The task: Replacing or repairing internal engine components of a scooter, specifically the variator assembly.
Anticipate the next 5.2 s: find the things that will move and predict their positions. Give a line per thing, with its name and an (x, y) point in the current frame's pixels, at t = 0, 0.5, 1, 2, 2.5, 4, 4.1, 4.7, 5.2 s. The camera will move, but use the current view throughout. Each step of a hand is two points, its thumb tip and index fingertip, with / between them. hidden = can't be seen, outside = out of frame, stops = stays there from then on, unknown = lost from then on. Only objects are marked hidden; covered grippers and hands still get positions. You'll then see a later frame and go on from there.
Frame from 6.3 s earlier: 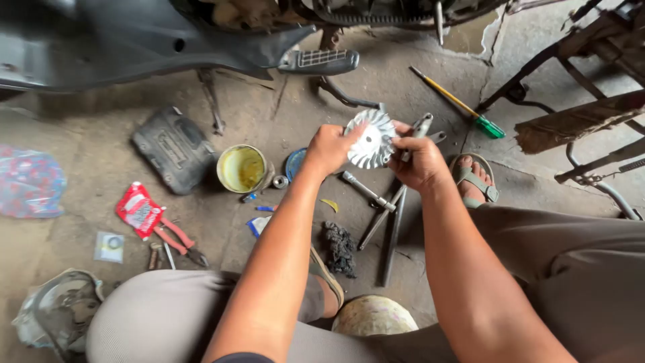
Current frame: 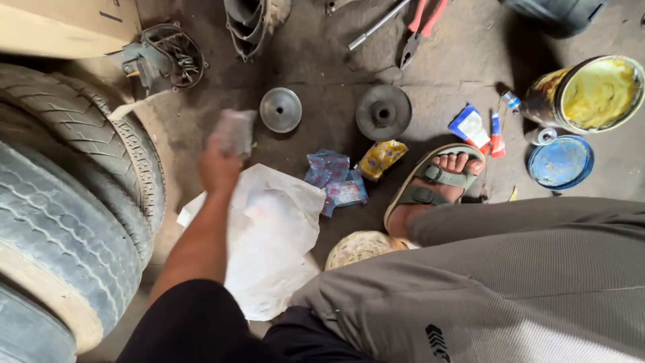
dull worn finned variator pulley face: (280, 110) (280, 110) (303, 106) hidden hidden hidden hidden hidden hidden
left hand: (234, 149)/(222, 139) (293, 114)/(271, 76) (278, 94)/(300, 98) unknown

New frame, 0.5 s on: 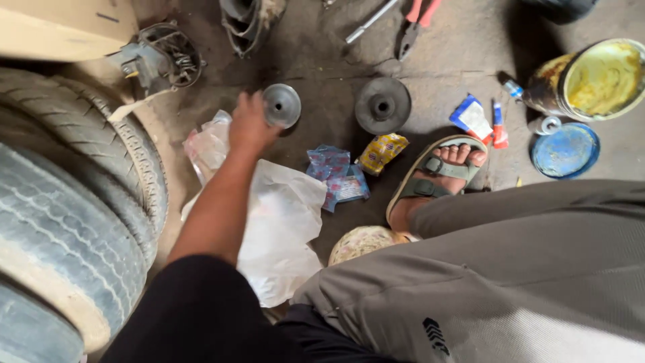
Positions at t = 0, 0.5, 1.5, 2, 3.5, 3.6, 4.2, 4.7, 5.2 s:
dull worn finned variator pulley face: (281, 106) (284, 128) hidden hidden hidden hidden hidden hidden hidden
left hand: (279, 128)/(253, 91) (260, 111)/(284, 113) unknown

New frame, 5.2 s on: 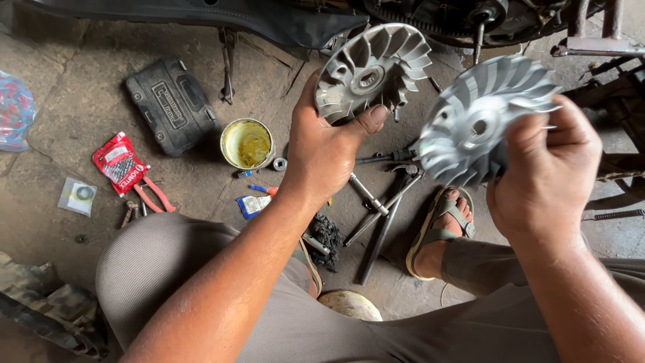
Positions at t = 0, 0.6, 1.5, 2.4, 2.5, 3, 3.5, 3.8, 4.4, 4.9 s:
shiny new finned variator pulley face: (486, 121) (449, 143) (381, 154) (389, 166) (390, 166) (389, 167) (390, 166) (389, 168) (404, 172) (416, 165)
dull worn finned variator pulley face: (371, 76) (370, 67) (349, 95) (357, 105) (357, 106) (359, 109) (364, 107) (364, 103) (376, 110) (319, 243)
small dark metal nut: hidden hidden (485, 168) (392, 170) (393, 170) (389, 169) (391, 169) (390, 170) (404, 173) (411, 165)
left hand: (384, 110)/(364, 73) (370, 115)/(375, 107) (342, 102)/(377, 101) (353, 111)/(380, 108) (354, 111)/(379, 108) (356, 113)/(383, 114) (360, 112)/(382, 111) (359, 112)/(386, 110) (370, 122)/(378, 122) (323, 241)/(315, 235)
right hand: (539, 106)/(507, 120) (513, 110)/(482, 153) (495, 150)/(482, 122) (407, 165)/(405, 154) (404, 170)/(405, 156) (394, 182)/(393, 160) (394, 182)/(396, 159) (419, 151)/(446, 125) (418, 174)/(414, 171) (427, 163)/(425, 163)

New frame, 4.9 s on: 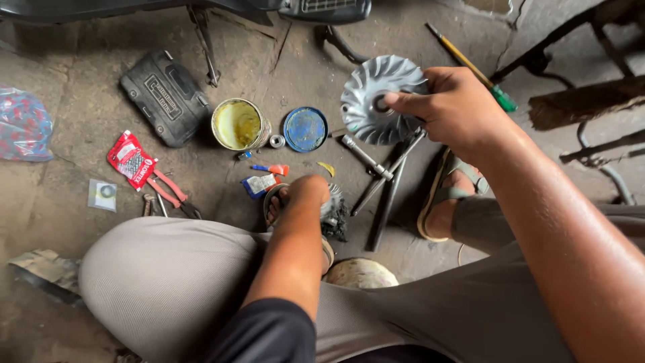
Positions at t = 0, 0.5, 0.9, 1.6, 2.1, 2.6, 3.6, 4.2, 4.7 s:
shiny new finned variator pulley face: (383, 101) (372, 105) (344, 117) (328, 151) (343, 171) (359, 157) (331, 128) (362, 90) outside
left hand: (335, 199)/(327, 195) (342, 138)/(351, 145) (325, 90)/(363, 81) (334, 144)/(312, 160) (349, 164)/(318, 167) (357, 159)/(333, 162) (339, 122)/(312, 130) (319, 95)/(319, 92) outside
right hand: (391, 97)/(395, 97) (373, 116)/(387, 111) (371, 127)/(367, 111) (403, 156)/(398, 155) (371, 136)/(361, 122) (376, 143)/(374, 138) (371, 143)/(368, 142) (374, 97)/(374, 102) outside

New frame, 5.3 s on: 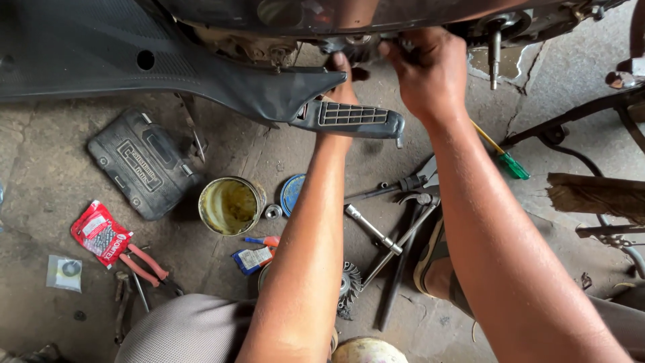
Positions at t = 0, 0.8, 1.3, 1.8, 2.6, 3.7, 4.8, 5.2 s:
shiny new finned variator pulley face: (355, 46) (349, 56) (351, 54) (346, 53) hidden (352, 63) hidden hidden
left hand: (341, 54)/(346, 72) (322, 57)/(356, 73) (314, 53)/(363, 65) (313, 51)/(355, 62) (331, 66)/(315, 61) (321, 55)/(322, 64) (321, 52)/(322, 54) (324, 49)/(318, 47)
right hand: (382, 45)/(389, 32) (376, 40)/(393, 48) (381, 39)/(390, 44) (372, 44)/(388, 36) (392, 58)/(409, 46) (385, 50)/(402, 50) (397, 42)/(416, 24) (409, 36)/(418, 21)

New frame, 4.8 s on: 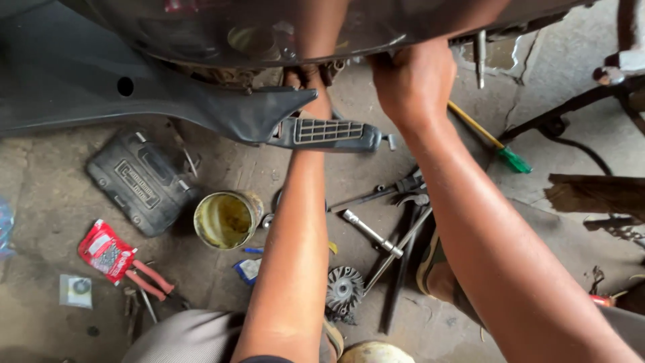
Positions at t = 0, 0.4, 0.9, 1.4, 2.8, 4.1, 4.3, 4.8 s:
left hand: (307, 59)/(311, 60) (311, 56)/(306, 53) (313, 60)/(303, 52) (321, 66)/(314, 71) (327, 57)/(346, 58) (323, 61)/(345, 52) (322, 59)/(346, 56) (325, 48)/(345, 48)
right hand: (375, 46)/(392, 27) (387, 39)/(395, 23) (381, 42)/(393, 21) (386, 124)/(390, 102) (354, 51)/(357, 52) (355, 51)/(352, 56) (355, 52)/(354, 54) (345, 53)/(353, 54)

